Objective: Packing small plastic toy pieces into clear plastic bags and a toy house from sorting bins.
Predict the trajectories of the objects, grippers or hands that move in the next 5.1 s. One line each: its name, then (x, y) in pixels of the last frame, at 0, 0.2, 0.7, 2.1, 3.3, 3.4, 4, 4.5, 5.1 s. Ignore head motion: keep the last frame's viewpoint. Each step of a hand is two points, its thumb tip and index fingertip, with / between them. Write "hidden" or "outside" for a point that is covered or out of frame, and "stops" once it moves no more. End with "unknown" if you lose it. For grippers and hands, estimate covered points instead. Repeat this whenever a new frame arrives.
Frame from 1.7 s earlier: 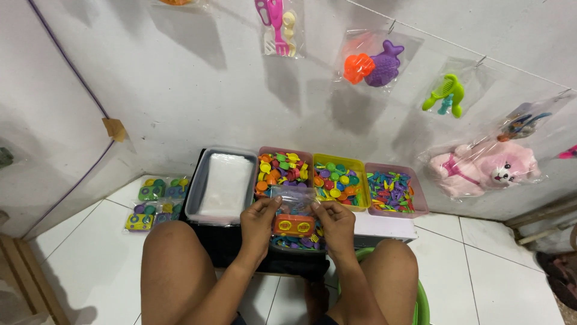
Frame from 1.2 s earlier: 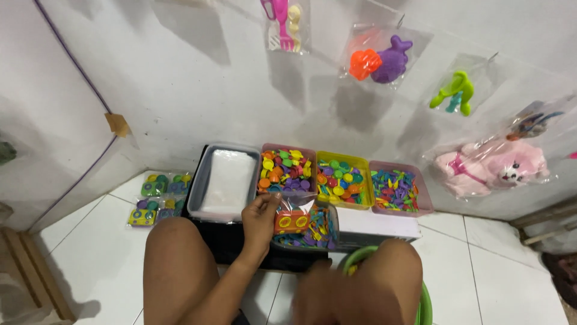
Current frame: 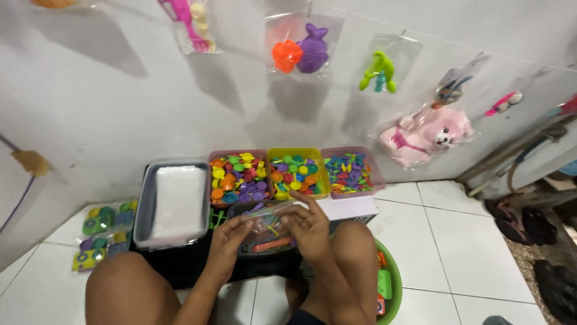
clear plastic bag with orange toy stove: (269, 227) (269, 228) (242, 180) (233, 182) (240, 193) (239, 193) (242, 198) stops
yellow toy frying pan: hidden hidden hidden (292, 147) (282, 162) (285, 157) (259, 152) (247, 166) (248, 170)
left hand: (250, 226)/(258, 222) (252, 223)/(260, 212) (235, 167)/(243, 163) (220, 168)/(229, 156) (234, 175)/(234, 168) (236, 176)/(235, 168) (247, 181)/(239, 174) stops
right hand: (285, 222)/(292, 193) (280, 233)/(291, 191) (305, 148)/(305, 132) (294, 147)/(291, 143) (282, 163)/(281, 152) (284, 159)/(288, 148) (261, 146)/(253, 140) (255, 163)/(244, 160) (242, 171)/(238, 161)

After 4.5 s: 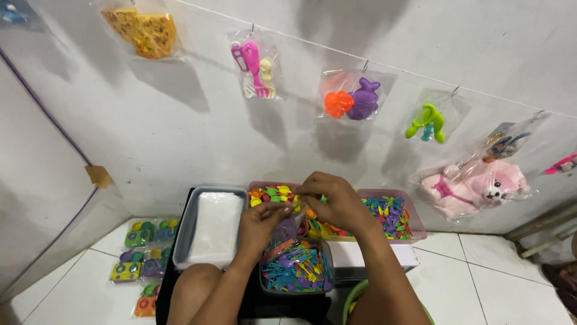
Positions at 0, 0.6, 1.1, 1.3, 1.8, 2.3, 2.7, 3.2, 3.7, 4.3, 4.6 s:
clear plastic bag with orange toy stove: (286, 231) (285, 232) (286, 233) (285, 233) (295, 227) (292, 227) (300, 226) (301, 220) (299, 209) (302, 204) (302, 202)
yellow toy frying pan: (298, 201) (298, 204) (298, 207) (301, 205) (302, 206) (302, 213) (305, 218) (306, 216) (302, 211) (306, 208) (304, 206)
left hand: (291, 211)/(287, 204) (292, 211)/(287, 205) (291, 214)/(288, 206) (290, 214)/(287, 207) (287, 213)/(293, 209) (291, 219)/(294, 208) (292, 221)/(298, 216) (295, 224)/(301, 220) stops
right hand: (306, 199)/(296, 195) (293, 205)/(289, 195) (300, 207)/(296, 202) (296, 212)/(296, 194) (309, 204)/(310, 197) (312, 203)/(314, 201) (309, 205)/(309, 198) (311, 200)/(312, 197) (306, 205)/(305, 202) (312, 196)/(312, 198) (312, 197)/(312, 195)

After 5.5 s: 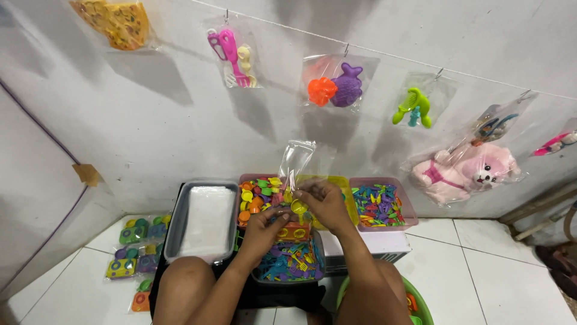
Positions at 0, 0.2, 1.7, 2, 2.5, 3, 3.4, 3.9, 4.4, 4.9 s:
clear plastic bag with orange toy stove: (296, 194) (300, 191) (278, 205) (277, 205) (277, 205) (285, 210) (285, 210) (289, 212) (305, 212) (310, 210)
yellow toy frying pan: (298, 207) (298, 207) (277, 201) (276, 200) (280, 203) (289, 212) (291, 211) (295, 215) (305, 227) (311, 225)
left hand: (286, 219)/(292, 212) (285, 218)/(290, 212) (267, 211)/(273, 199) (263, 210)/(270, 199) (267, 206)/(269, 203) (276, 212)/(280, 209) (276, 213)/(281, 209) (279, 215)/(285, 212) (291, 223)/(294, 223) (291, 221)/(299, 219)
right hand: (299, 196)/(299, 190) (298, 196)/(297, 192) (294, 205)/(291, 198) (292, 208)/(291, 199) (291, 210)/(289, 199) (290, 205)/(289, 201) (292, 205)/(290, 199) (296, 200)/(294, 192) (325, 178)/(321, 169) (332, 181)/(327, 172)

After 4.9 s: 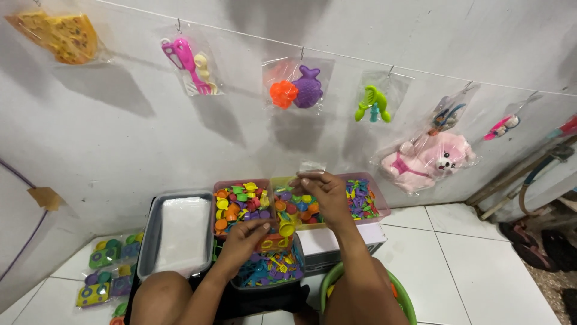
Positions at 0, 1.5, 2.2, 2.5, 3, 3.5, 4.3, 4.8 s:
clear plastic bag with orange toy stove: (285, 215) (254, 202) (259, 201) (261, 199) (257, 204) (247, 206) stops
yellow toy frying pan: (287, 229) (263, 205) (268, 205) (270, 202) (266, 206) (257, 210) stops
left hand: (267, 228)/(276, 224) (241, 184)/(251, 186) (245, 184)/(255, 185) (249, 181)/(261, 183) (244, 184)/(255, 185) (237, 187)/(250, 188) (236, 188)/(247, 189) (235, 188)/(245, 190)
right hand: (304, 183)/(298, 175) (286, 199)/(286, 196) (284, 200)/(288, 200) (277, 197)/(287, 204) (288, 191)/(285, 186) (284, 179)/(280, 173) (282, 182)/(278, 177) (284, 180)/(280, 177)

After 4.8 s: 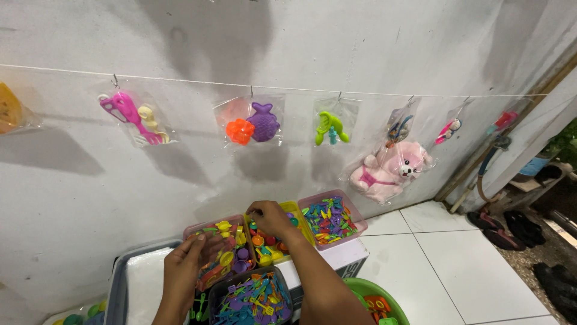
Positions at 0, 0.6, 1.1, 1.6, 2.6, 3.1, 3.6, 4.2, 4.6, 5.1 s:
clear plastic bag with orange toy stove: (216, 255) (217, 254) (214, 248) (215, 245) (192, 233) (188, 234) (178, 232) (177, 235) (172, 239) (187, 244)
yellow toy frying pan: (226, 258) (227, 257) (229, 252) (229, 246) (205, 233) (203, 235) (192, 236) (191, 239) (184, 243) (195, 250)
small orange toy cup: hidden hidden hidden hidden hidden hidden hidden hidden (218, 249) (234, 227)
left hand: (202, 238)/(213, 236) (201, 237)/(212, 235) (198, 234)/(212, 231) (194, 228)/(204, 224) (169, 223)/(179, 216) (165, 226)/(176, 219) (154, 227)/(165, 220) (153, 230)/(164, 223) (148, 232)/(159, 224) (162, 233)/(173, 225)
right hand: (254, 216)/(250, 214) (260, 209)/(257, 205) (255, 197)/(247, 205) (268, 231)/(261, 224) (217, 262)/(220, 263) (214, 257)/(212, 254) (198, 270)/(204, 266) (200, 270)/(205, 270) (222, 253)/(211, 248) (229, 227)/(228, 223)

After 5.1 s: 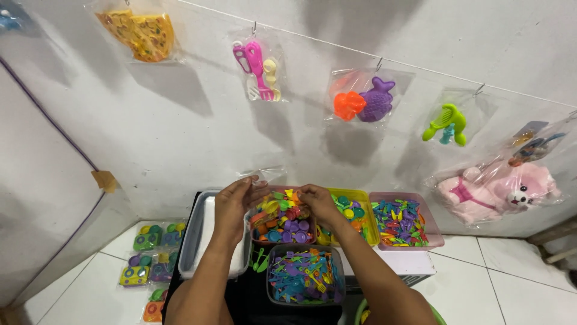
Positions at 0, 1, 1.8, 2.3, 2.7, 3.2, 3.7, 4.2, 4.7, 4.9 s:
clear plastic bag with orange toy stove: (266, 199) (287, 207) (287, 213) (291, 217) (293, 217) stops
yellow toy frying pan: (271, 207) (301, 225) (291, 235) (292, 237) stops
small orange toy cup: (302, 196) hidden (320, 184) (315, 190) (310, 199) (313, 193) stops
left hand: (248, 182)/(257, 177) (274, 187)/(281, 181) (285, 194)/(287, 187) (293, 204)/(293, 191) (294, 203)/(298, 194) (296, 202)/(296, 197) (299, 204)/(296, 201) stops
right hand: (298, 195)/(297, 191) (303, 201)/(308, 201) (320, 181)/(326, 189) (318, 187)/(314, 181) (318, 182)/(309, 195) (311, 191)/(311, 191) (305, 192)/(304, 185) (308, 194)/(306, 192) (306, 197)/(308, 186) (304, 202)/(304, 185)

